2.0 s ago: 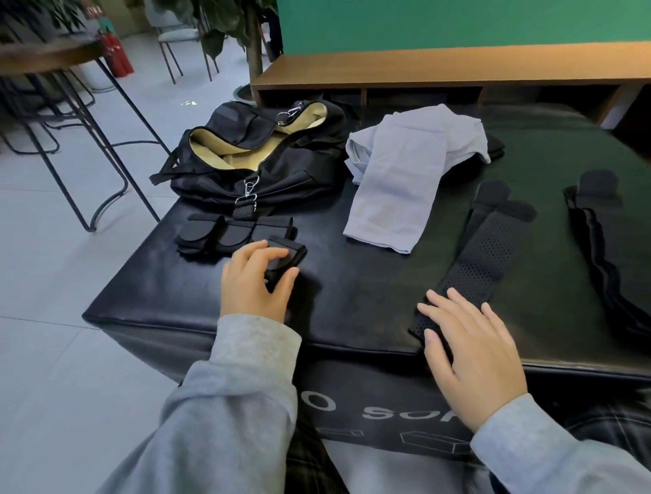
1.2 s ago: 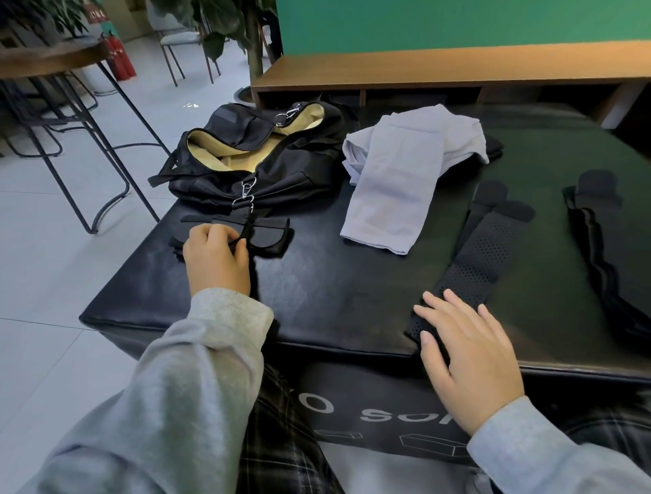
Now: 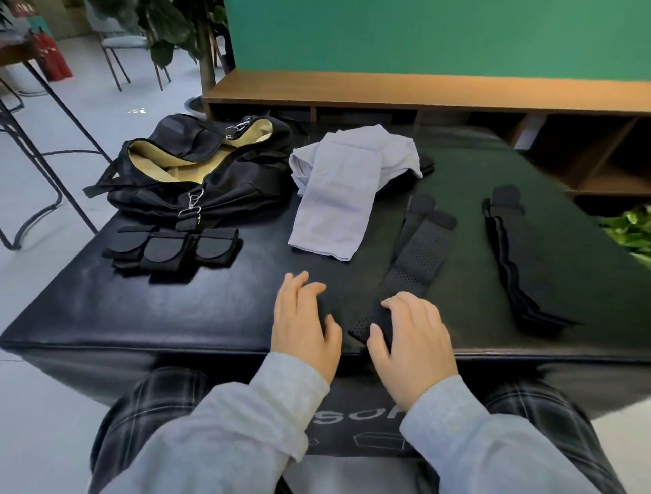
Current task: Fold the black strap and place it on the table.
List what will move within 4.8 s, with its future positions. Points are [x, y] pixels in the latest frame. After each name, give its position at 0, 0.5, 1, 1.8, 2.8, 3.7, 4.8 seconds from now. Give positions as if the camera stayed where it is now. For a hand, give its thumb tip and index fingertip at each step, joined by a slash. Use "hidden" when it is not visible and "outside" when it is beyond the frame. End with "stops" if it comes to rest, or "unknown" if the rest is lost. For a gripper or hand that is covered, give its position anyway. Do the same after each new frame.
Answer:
black mesh strap: [414, 267] [419, 278] [395, 267] [387, 272] [386, 271] [387, 267] [376, 264]
black mesh strap: [410, 226] [410, 226] [412, 283] [418, 272] [461, 256] stops
left hand: [324, 314]/[321, 285] [367, 345]/[382, 331] [342, 317]/[352, 303] [367, 343]/[376, 331] [380, 332]/[398, 318] [372, 274]/[362, 249] [370, 324]/[371, 307]
right hand: [380, 324]/[387, 307] [411, 317]/[393, 317] [405, 322]/[404, 315] [425, 313]/[432, 279] [396, 324]/[388, 308] [406, 319]/[395, 309] [399, 319]/[393, 295]

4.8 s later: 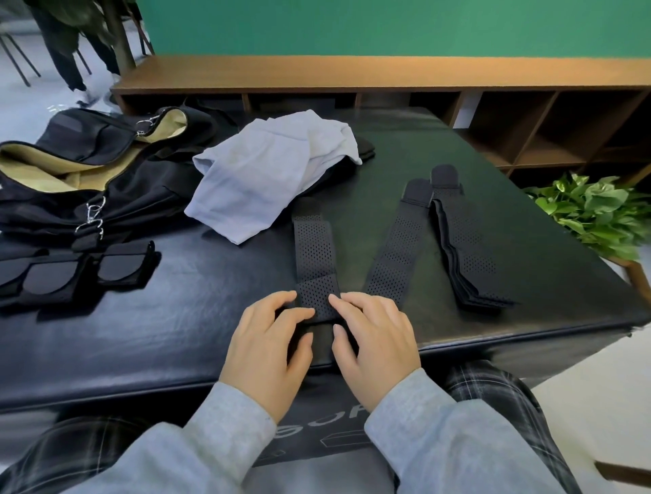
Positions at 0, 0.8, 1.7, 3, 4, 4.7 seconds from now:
black mesh strap: [315, 263] [315, 259] [319, 267] [324, 269] [322, 278] [325, 297]
left hand: [307, 334]/[310, 313] [314, 303]/[308, 300] [300, 316]/[291, 306] [309, 316]/[311, 304] [319, 321]/[305, 281] [310, 324]/[305, 287]
right hand: [339, 323]/[332, 296] [340, 323]/[332, 294] [345, 321]/[348, 311] [329, 332]/[330, 299] [340, 323]/[326, 294] [351, 310]/[362, 268]

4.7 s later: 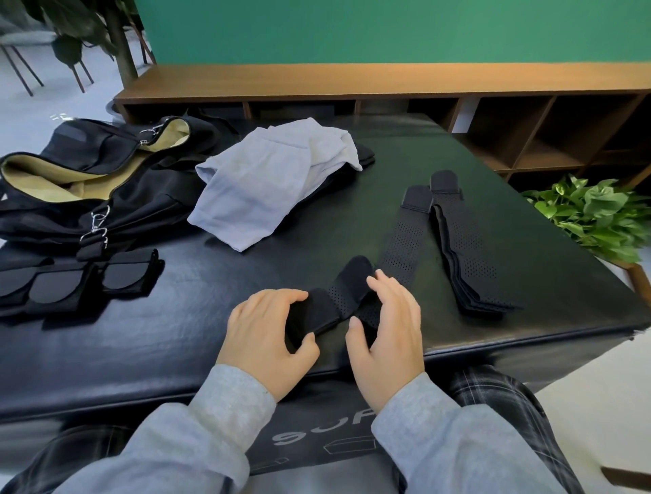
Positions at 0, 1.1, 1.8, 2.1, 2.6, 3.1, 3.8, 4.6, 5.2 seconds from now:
black mesh strap: [328, 304] [321, 309] [189, 295] [157, 297] [145, 312] [106, 257] [122, 269] stops
black mesh strap: [401, 250] [401, 250] [401, 250] [401, 250] [401, 250] [401, 250] [401, 250] [402, 255] [347, 268]
left hand: [313, 330]/[308, 293] [322, 333]/[315, 318] [194, 317]/[181, 309] [169, 312]/[150, 308] [158, 315]/[136, 323] [129, 268]/[106, 273] [200, 311]/[182, 296] [289, 340]/[280, 302] [288, 343]/[288, 313]
right hand: [354, 317]/[364, 275] [337, 338]/[337, 296] [313, 357]/[302, 322] [301, 361]/[296, 330] [298, 357]/[294, 331] [299, 357]/[292, 332] [304, 359]/[292, 334] [345, 328]/[353, 292] [319, 354]/[312, 335]

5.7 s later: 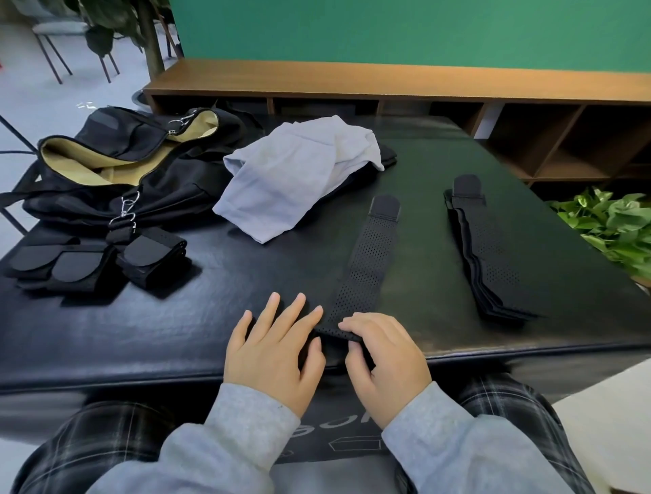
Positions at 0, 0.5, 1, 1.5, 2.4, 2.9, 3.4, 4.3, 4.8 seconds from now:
black mesh strap: [365, 267] [364, 268] [359, 267] [348, 277] [349, 278] [337, 278] [333, 275] [322, 294] [318, 312]
left hand: [312, 341]/[315, 316] [311, 339]/[316, 315] [318, 340]/[323, 313] [323, 332]/[320, 326] [310, 338]/[322, 309] [315, 333]/[313, 314] [313, 332]/[312, 307] [333, 338]/[309, 307] [323, 337]/[291, 294]
right hand: [356, 337]/[342, 321] [354, 343]/[335, 325] [353, 338]/[335, 323] [354, 327]/[353, 320] [351, 346]/[343, 309] [348, 326]/[348, 320] [345, 332]/[344, 300] [337, 323]/[338, 302] [335, 326]/[344, 274]

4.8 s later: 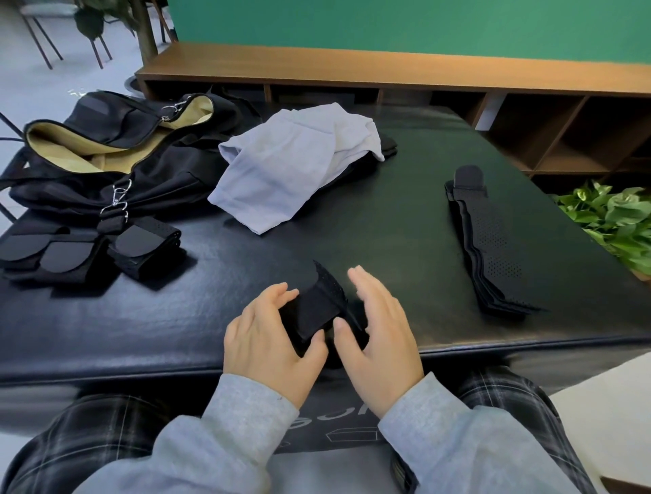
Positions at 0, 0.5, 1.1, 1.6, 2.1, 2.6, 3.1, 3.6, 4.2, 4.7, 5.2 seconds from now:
black mesh strap: [144, 242] [144, 242] [144, 242] [144, 242] [144, 242] [144, 242] [144, 242] [144, 242] [147, 237] [169, 258] [164, 244]
black mesh strap: [316, 305] [318, 308] [205, 278] [154, 274] [29, 293] [34, 288] [45, 288] [26, 300] stops
left hand: [321, 329]/[289, 286] [320, 332]/[309, 304] [193, 295]/[180, 281] [141, 289]/[134, 277] [22, 306]/[7, 306] [13, 306]/outside [24, 313]/[15, 306] [74, 280]/[90, 236] [149, 262]/[139, 204] [188, 277]/[165, 233] [187, 278]/[159, 251]
right hand: [334, 319]/[343, 266] [328, 337]/[305, 317] [325, 340]/[312, 317] [327, 339]/[314, 318] [271, 340]/[290, 313] [226, 364]/[246, 314] [226, 368]/[248, 317] [224, 373]/[244, 317] [224, 377]/[237, 322] [222, 379]/[235, 322] [226, 382]/[235, 324]

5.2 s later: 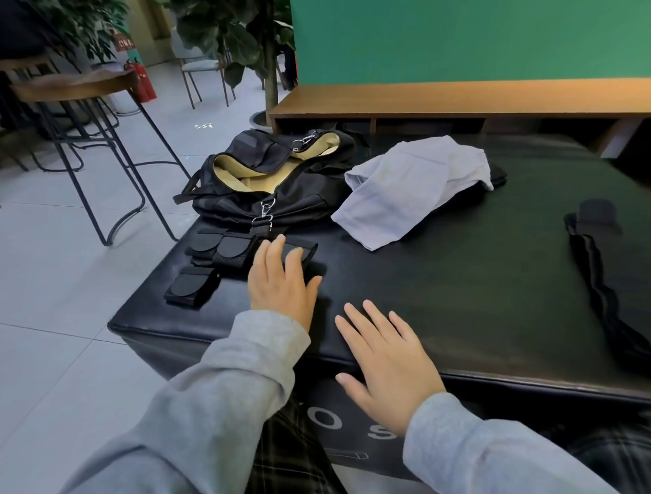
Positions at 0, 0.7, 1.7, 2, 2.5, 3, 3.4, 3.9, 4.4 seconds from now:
black mesh strap: [616, 275] [616, 275] [624, 283] [610, 289] [530, 293] [450, 293] [447, 291] [446, 285] [458, 296]
stack of black straps: [597, 287] [597, 287] [597, 287] [580, 305] [624, 312] stops
left hand: [313, 280]/[296, 256] [456, 397]/[429, 349] [447, 390]/[436, 351] [449, 390]/[436, 352] [450, 394]/[442, 350] [453, 375]/[440, 326] [450, 362]/[441, 325] [438, 340]/[440, 330] [436, 351]/[442, 324]
right hand: [342, 373]/[348, 325] [524, 348]/[507, 330] [632, 342]/outside [611, 336]/[610, 331] [542, 354]/[548, 348] [467, 373]/[462, 349] [472, 356]/[479, 329] [469, 357]/[463, 329] [480, 353]/[465, 345]

